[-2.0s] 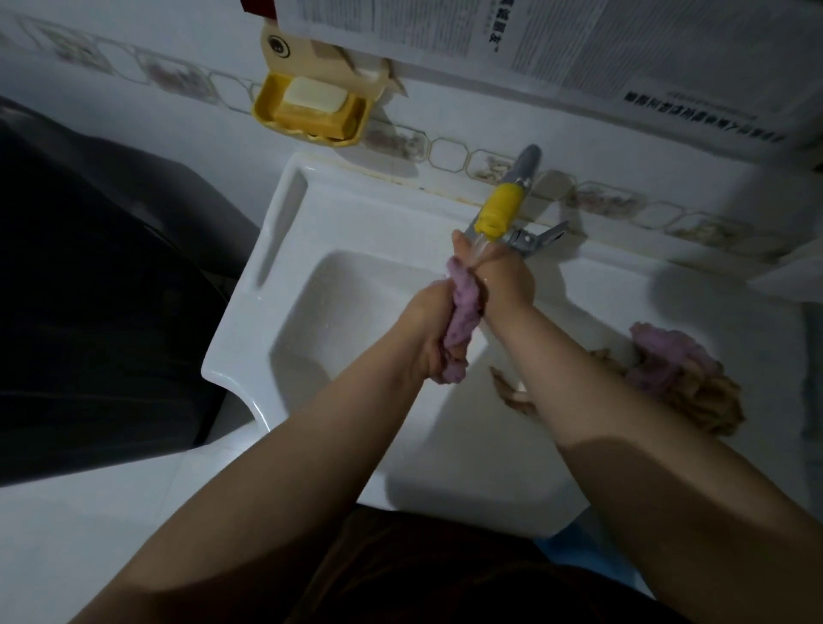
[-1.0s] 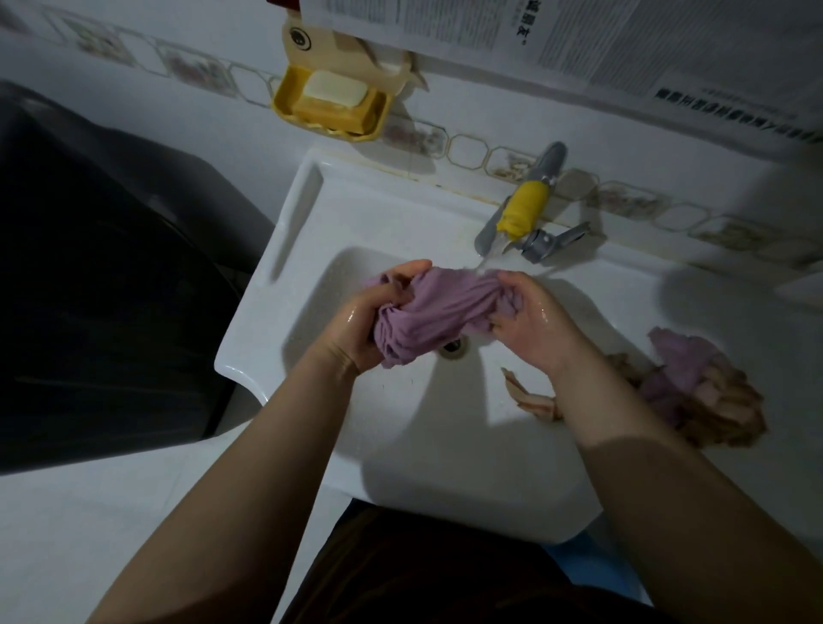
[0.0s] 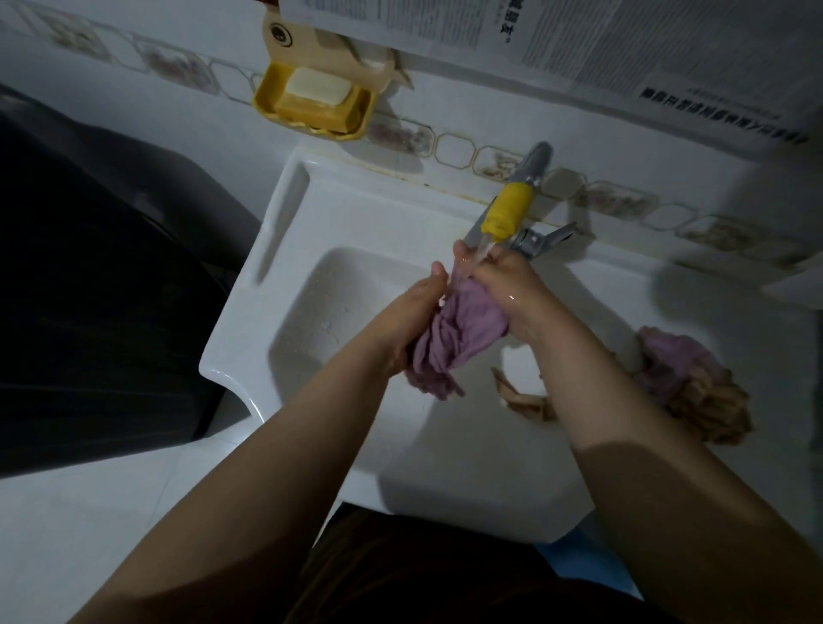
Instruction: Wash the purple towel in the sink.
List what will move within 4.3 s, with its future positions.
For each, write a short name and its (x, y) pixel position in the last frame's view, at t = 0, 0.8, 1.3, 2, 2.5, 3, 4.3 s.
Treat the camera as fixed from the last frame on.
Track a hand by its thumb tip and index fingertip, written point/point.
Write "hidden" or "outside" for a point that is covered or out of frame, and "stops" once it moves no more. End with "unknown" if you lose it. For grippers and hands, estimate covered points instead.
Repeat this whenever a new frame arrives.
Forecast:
purple towel: (457, 332) (450, 327) (434, 366) (426, 308) (455, 342) (428, 334) (437, 327)
left hand: (438, 260)/(471, 291) (429, 296)/(454, 294) (434, 267)/(455, 282) (388, 261)/(405, 269) (453, 276)/(482, 286) (407, 253)/(467, 298) (440, 265)/(435, 271)
right hand: (451, 256)/(447, 261) (454, 272)/(455, 285) (426, 254)/(430, 286) (456, 311)/(481, 334) (460, 232)/(460, 260) (426, 267)/(419, 294) (435, 381)/(436, 367)

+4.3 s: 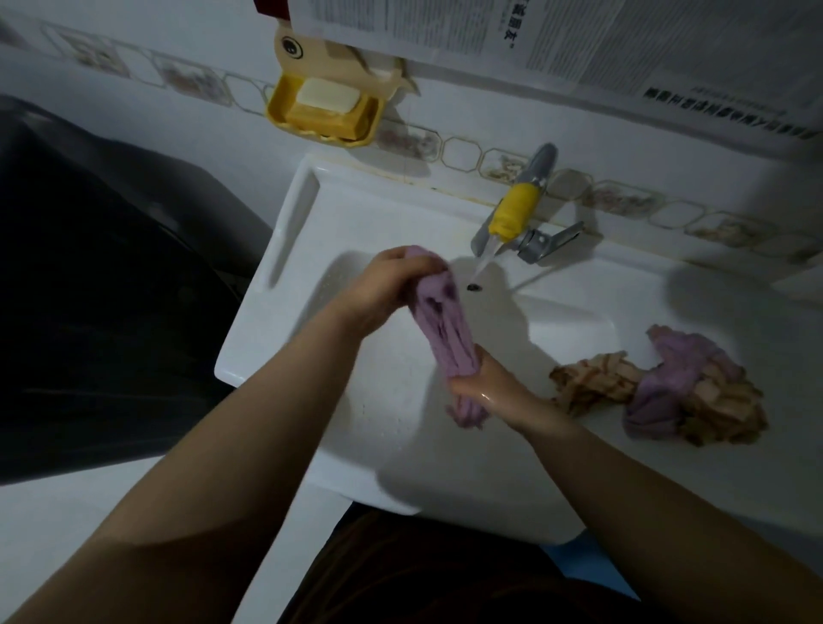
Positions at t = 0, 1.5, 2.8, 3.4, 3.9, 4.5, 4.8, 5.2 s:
purple towel: (446, 328) (483, 316) (536, 433) (515, 349) (490, 401) (504, 382) (550, 393) (515, 397)
left hand: (448, 267)/(443, 273) (463, 307)/(449, 308) (463, 306)/(506, 333) (485, 328)/(532, 357) (533, 394)/(538, 392) (518, 359)/(534, 302) (532, 344)/(544, 332) (548, 406)/(544, 427)
right hand: (445, 382)/(446, 367) (514, 295)/(543, 300) (474, 410)/(490, 405) (551, 260)/(577, 251) (543, 389)/(518, 319) (506, 409)/(501, 411) (530, 411)/(560, 405) (550, 407)/(535, 352)

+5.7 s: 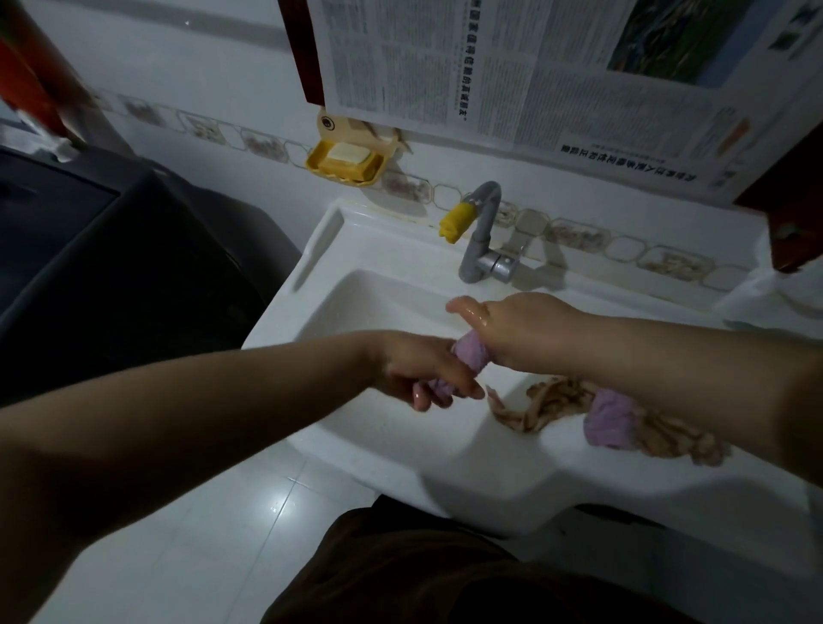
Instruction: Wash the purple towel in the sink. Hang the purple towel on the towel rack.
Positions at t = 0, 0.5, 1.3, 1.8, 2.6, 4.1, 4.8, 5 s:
purple towel: (465, 358) (481, 326) (469, 314) (461, 294) (240, 219) (225, 131) (108, 24) outside
left hand: (478, 396)/(486, 378) (492, 312)/(490, 281) (494, 298)/(484, 273) (458, 277)/(449, 251) (128, 109)/(126, 134) (73, 105)/(64, 128) outside outside
right hand: (484, 339)/(450, 303) (458, 344)/(471, 346) (432, 330)/(464, 345) (396, 303)/(419, 312) (169, 157)/(156, 162) outside outside outside

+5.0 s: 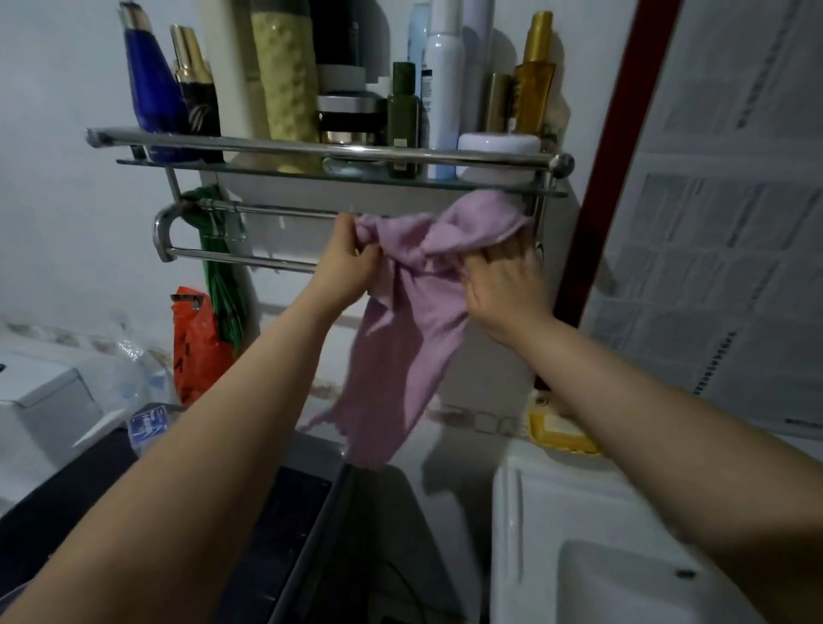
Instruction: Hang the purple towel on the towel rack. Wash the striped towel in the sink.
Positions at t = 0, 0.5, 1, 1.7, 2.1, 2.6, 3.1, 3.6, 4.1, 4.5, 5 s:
purple towel: (411, 315) (412, 332) (394, 362) (398, 353) (402, 351) (404, 351) (570, 434) stops
left hand: (377, 243)/(372, 233) (361, 250)/(321, 231) (327, 264)/(315, 275) (320, 243)/(306, 252) (360, 289)/(347, 266) (379, 293)/(365, 266) (563, 417)/(560, 408) (706, 571)/(700, 577) outside (801, 581)/outside (715, 580)/(729, 614)
right hand: (458, 267)/(455, 235) (429, 265)/(452, 285) (446, 253)/(446, 267) (502, 255)/(519, 244) (455, 322)/(472, 279) (486, 345)/(488, 301) (599, 424)/(592, 402) (782, 591)/(767, 583) outside outside (777, 574)/(780, 588)

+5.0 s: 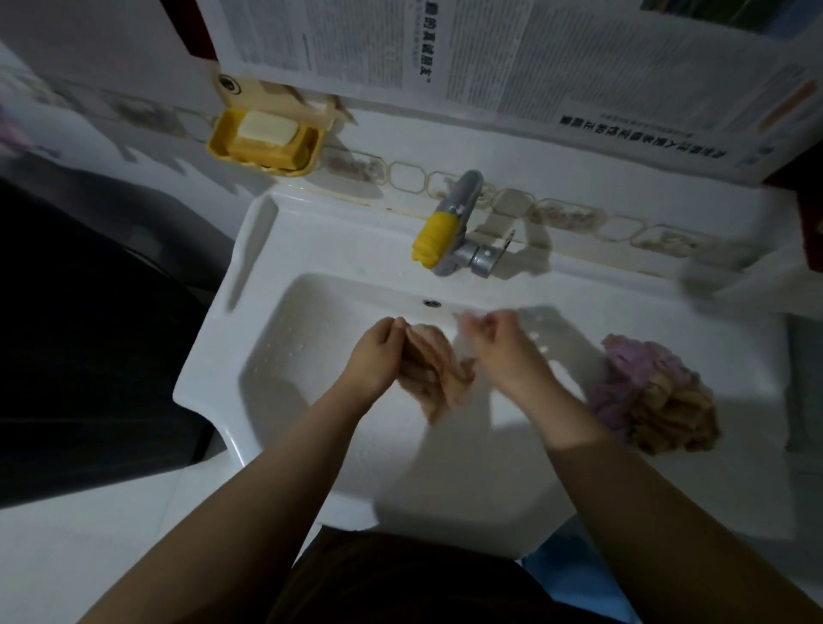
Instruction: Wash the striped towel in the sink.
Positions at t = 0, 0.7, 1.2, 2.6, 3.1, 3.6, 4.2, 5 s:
tan striped towel: (433, 367) (434, 314) (434, 315) (424, 339) (426, 335) (394, 348) (374, 326) (435, 368)
left hand: (401, 316)/(410, 344) (411, 291)/(427, 281) (408, 281)/(430, 277) (421, 263)/(435, 293) (427, 264)/(447, 301) (401, 300)/(409, 310) (386, 310)/(354, 328) (414, 266)/(434, 285)
right hand: (459, 313)/(477, 322) (502, 241)/(488, 264) (501, 247)/(489, 260) (433, 250)/(431, 274) (442, 247)/(435, 278) (417, 318)/(391, 322) (452, 284)/(455, 291) (423, 253)/(425, 276)

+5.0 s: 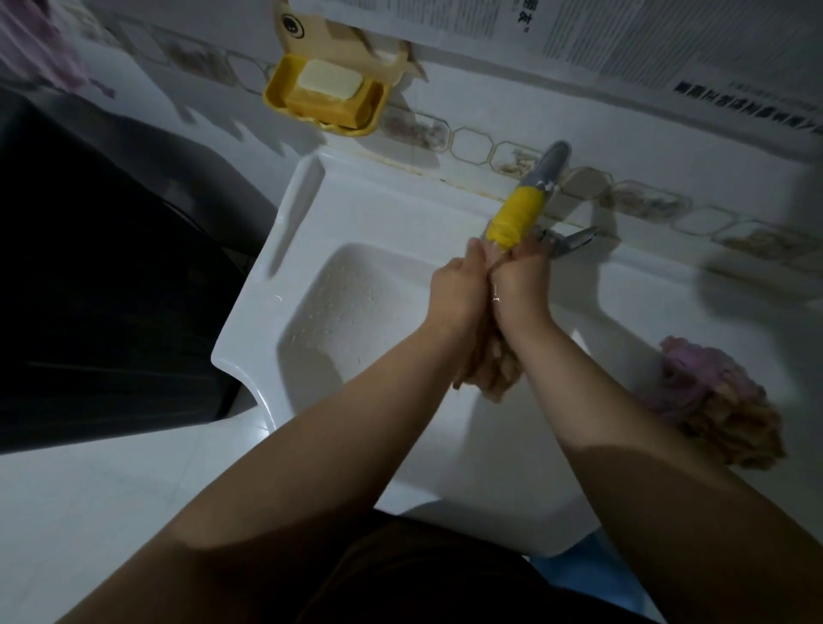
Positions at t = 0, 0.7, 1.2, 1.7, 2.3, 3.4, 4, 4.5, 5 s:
tan striped towel: (490, 358) (461, 358) (455, 303) (478, 357) (456, 340) (461, 312) (465, 288) (460, 292) (454, 330)
left hand: (474, 246)/(491, 268) (468, 274)/(482, 289) (410, 259)/(426, 276) (460, 254)/(475, 271) (496, 246)/(497, 301) (476, 236)/(488, 259) (444, 309)/(439, 251) (449, 250)/(433, 281) (456, 246)/(481, 272)
right hand: (484, 233)/(486, 258) (456, 225)/(457, 261) (481, 306)/(484, 309) (460, 235)/(456, 273) (464, 228)/(481, 262) (465, 231)/(460, 252) (492, 248)/(521, 230) (495, 258)/(484, 263) (447, 231)/(460, 272)

